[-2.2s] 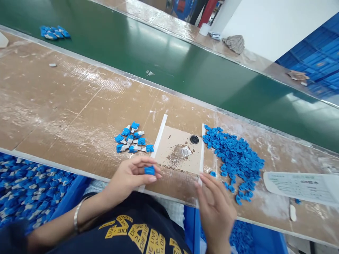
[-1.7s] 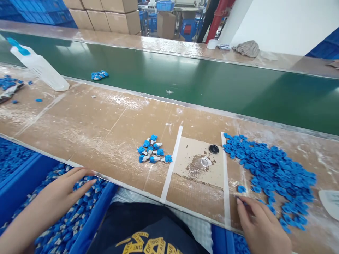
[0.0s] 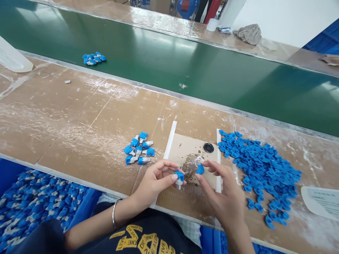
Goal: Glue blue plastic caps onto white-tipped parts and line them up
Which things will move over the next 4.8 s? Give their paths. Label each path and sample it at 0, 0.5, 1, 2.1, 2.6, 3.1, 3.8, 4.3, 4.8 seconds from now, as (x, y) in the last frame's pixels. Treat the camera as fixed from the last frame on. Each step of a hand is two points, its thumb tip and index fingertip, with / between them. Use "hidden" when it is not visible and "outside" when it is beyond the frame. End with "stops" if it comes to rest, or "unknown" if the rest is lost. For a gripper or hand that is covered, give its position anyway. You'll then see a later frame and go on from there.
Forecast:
blue part with white tip: (179, 179) (183, 188) (178, 181) (104, 143) (104, 143) (104, 143) (104, 143) (106, 147) (88, 134)
blue plastic cap: (200, 169) (192, 186) (178, 180) hidden hidden hidden hidden hidden hidden
blue plastic cap: (234, 190) (234, 190) (234, 190) hidden hidden (233, 190) (239, 204) (232, 196) (224, 188)
bunch of blue and white parts: (94, 59) (94, 59) (94, 59) (94, 59) (129, 57) (146, 79) (155, 128) (148, 131) (148, 131)
left hand: (179, 176)/(178, 169) (181, 186)/(180, 172) (183, 187)/(182, 172) (115, 79)/(109, 68) (135, 69)/(134, 65) (151, 86)/(149, 85) (157, 137)/(161, 132) (113, 150)/(118, 141) (136, 163)/(136, 156)
right hand: (199, 176)/(206, 162) (195, 191)/(198, 176) (179, 192)/(189, 182) unknown

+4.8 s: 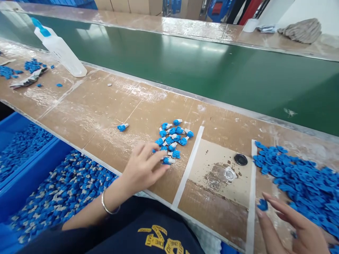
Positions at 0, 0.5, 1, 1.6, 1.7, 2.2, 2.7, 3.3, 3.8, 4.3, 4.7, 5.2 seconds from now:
blue plastic cap: (263, 205) (231, 175) (244, 184) (213, 196) (210, 196) (201, 200) hidden hidden hidden hidden hidden hidden
blue part with white tip: (168, 161) (177, 169) (181, 171) (201, 191) (201, 193) (199, 200) (189, 187) (198, 196) (144, 150) (133, 139) stops
blue plastic cap: hidden hidden hidden hidden hidden hidden hidden hidden (268, 174) (256, 178) (245, 182) (242, 188)
blue part with white tip: hidden hidden hidden hidden hidden (158, 157) (158, 157) (158, 157) (158, 157) (158, 157) (163, 164) (205, 185)
left hand: (163, 159)/(163, 152) (168, 173)/(183, 174) (182, 174)/(188, 170) (208, 204)/(203, 187) (210, 207)/(204, 189) (208, 210)/(201, 196) (195, 197)/(192, 185) (198, 202)/(200, 192) (146, 150)/(150, 147) (156, 162)/(156, 155) (161, 168)/(163, 162) (207, 191)/(208, 183)
right hand: (260, 208)/(267, 193) (233, 180)/(231, 167) (244, 192)/(261, 180) (215, 205)/(227, 192) (212, 206)/(223, 192) (202, 213)/(206, 199) (273, 173)/(267, 166) (265, 169)/(262, 161) (263, 174)/(261, 168) (267, 205)/(256, 196) (243, 188)/(251, 177) (243, 194)/(256, 183)

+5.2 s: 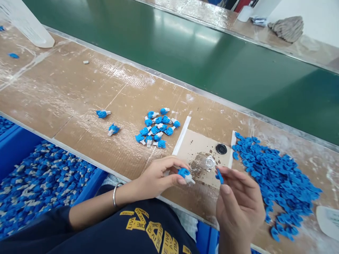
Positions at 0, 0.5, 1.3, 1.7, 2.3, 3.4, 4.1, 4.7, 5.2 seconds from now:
blue plastic cap: (219, 176) (199, 184) hidden hidden hidden hidden hidden hidden hidden
blue part with white tip: (185, 175) (191, 186) (139, 147) (128, 131) (116, 112) stops
blue plastic cap: hidden hidden hidden hidden (234, 175) (209, 177) hidden hidden hidden
blue part with white tip: (160, 144) (160, 144) (160, 144) (160, 144) (162, 145) (195, 178) (181, 174) (110, 124) (108, 124)
left hand: (187, 180)/(189, 172) (194, 191)/(189, 171) (147, 147)/(143, 142) (120, 126)/(124, 123) (162, 147)/(161, 142) (198, 176)/(197, 162) (189, 183)/(189, 167) (114, 125)/(116, 121) (140, 141)/(143, 137)
right hand: (219, 182)/(232, 171) (201, 191)/(210, 178) (243, 164)/(241, 158) (238, 162)/(233, 158) (237, 178)/(234, 175) (211, 184)/(220, 173) (195, 189)/(199, 176) (248, 179)/(245, 173) (229, 193)/(229, 176)

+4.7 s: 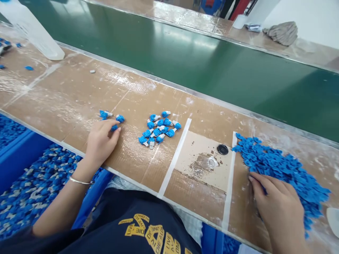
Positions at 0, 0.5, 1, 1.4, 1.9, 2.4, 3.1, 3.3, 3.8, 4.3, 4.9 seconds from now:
blue plastic cap: hidden hidden (231, 185) (219, 170) (210, 175) (198, 188) (178, 196) hidden hidden hidden hidden
blue part with white tip: (144, 141) (143, 142) (138, 144) (140, 145) (167, 168) (185, 189) (178, 205) (167, 181) (115, 126) (109, 132) (109, 132)
blue plastic cap: hidden hidden hidden hidden hidden hidden hidden hidden (260, 198) (240, 201) (236, 188)
left hand: (119, 128)/(120, 124) (143, 142)/(146, 139) (143, 145)/(142, 143) (143, 146)/(142, 145) (167, 172)/(168, 157) (187, 195)/(186, 174) (190, 208)/(184, 184) (173, 184)/(169, 170) (114, 130)/(118, 128) (149, 144)/(148, 139) (149, 145)/(150, 139)
right hand: (250, 179)/(248, 174) (232, 194)/(231, 176) (234, 199)/(223, 186) (217, 174)/(226, 157) (211, 181)/(221, 164) (198, 196)/(208, 181) (181, 213)/(185, 202) (237, 206)/(244, 198) (262, 199)/(259, 194) (245, 212)/(238, 193) (231, 190)/(243, 181)

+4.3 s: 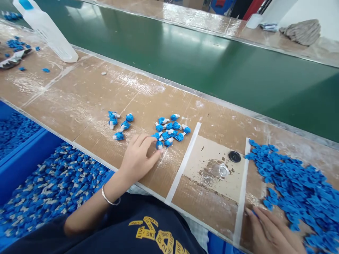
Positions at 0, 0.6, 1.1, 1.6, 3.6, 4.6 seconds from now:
blue plastic cap: (255, 213) (251, 199) (223, 170) (217, 184) hidden hidden
blue part with white tip: (159, 145) (159, 144) (185, 165) (208, 183) (132, 129) (132, 129)
blue part with white tip: hidden (171, 140) (171, 140) (171, 140) (173, 151) (200, 171)
left hand: (159, 147)/(157, 142) (158, 148)/(159, 142) (191, 174)/(189, 161) (209, 182)/(209, 168) (168, 153)/(179, 147) (201, 176)/(201, 164)
right hand: (261, 226)/(253, 205) (246, 201)/(260, 193) (222, 177)/(231, 163) (217, 191)/(231, 177) unknown

